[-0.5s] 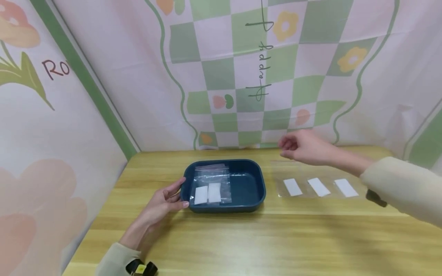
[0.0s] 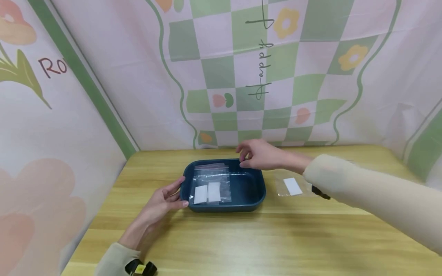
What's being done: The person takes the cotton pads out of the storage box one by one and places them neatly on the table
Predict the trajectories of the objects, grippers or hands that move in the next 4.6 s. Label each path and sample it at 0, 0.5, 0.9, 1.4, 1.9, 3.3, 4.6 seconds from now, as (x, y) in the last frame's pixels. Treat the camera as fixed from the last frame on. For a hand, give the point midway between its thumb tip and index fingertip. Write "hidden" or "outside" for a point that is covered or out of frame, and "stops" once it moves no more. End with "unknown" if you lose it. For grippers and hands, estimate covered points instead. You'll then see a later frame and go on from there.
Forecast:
clear zip bag with cotton pad: (204, 187) (204, 187) (204, 187) (205, 185) (202, 185) (224, 170) (283, 179)
right hand: (248, 160) (232, 176) (232, 181) (224, 178) (216, 178) (236, 162) (300, 170)

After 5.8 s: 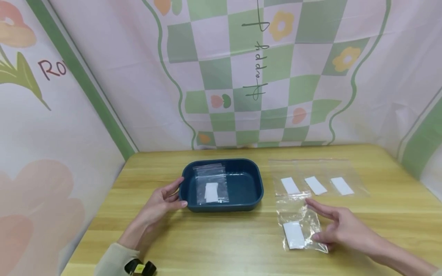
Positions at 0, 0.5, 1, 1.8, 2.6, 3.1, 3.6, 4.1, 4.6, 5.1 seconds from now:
right hand: (317, 214) (320, 220) (320, 221) (323, 221) (274, 178) (240, 173) (234, 177) (235, 185) (230, 184) (231, 185)

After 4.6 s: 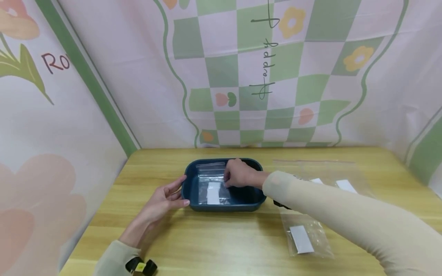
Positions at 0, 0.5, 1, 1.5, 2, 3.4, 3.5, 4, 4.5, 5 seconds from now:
clear zip bag with cotton pad: (214, 186) (215, 186) (216, 187) (211, 188) (207, 189) (247, 165) (253, 165) (292, 180) (322, 210) (333, 225)
right hand: (233, 184) (234, 185) (233, 179) (227, 180) (222, 183) (264, 153) (272, 153) (317, 168) (347, 197) (357, 210)

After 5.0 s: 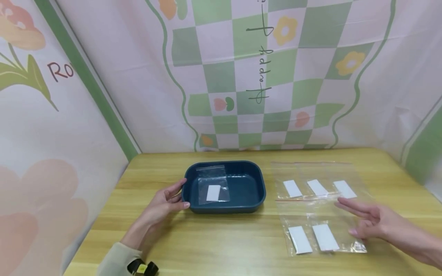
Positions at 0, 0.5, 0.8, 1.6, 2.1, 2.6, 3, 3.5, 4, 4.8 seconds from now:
clear zip bag with cotton pad: (329, 225) (337, 229) (338, 230) (334, 232) stops
right hand: (353, 210) (359, 221) (358, 223) (362, 217) (311, 182) (249, 173) (233, 181) (232, 185) (233, 183) (229, 179)

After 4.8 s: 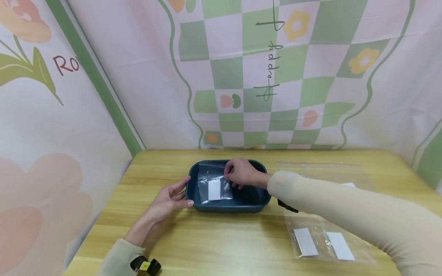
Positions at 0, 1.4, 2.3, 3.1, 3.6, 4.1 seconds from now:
clear zip bag with cotton pad: (215, 182) (227, 175) (267, 172) (341, 196) (374, 227) (386, 236)
right hand: (234, 178) (238, 169) (283, 161) (363, 181) (396, 210) (410, 224)

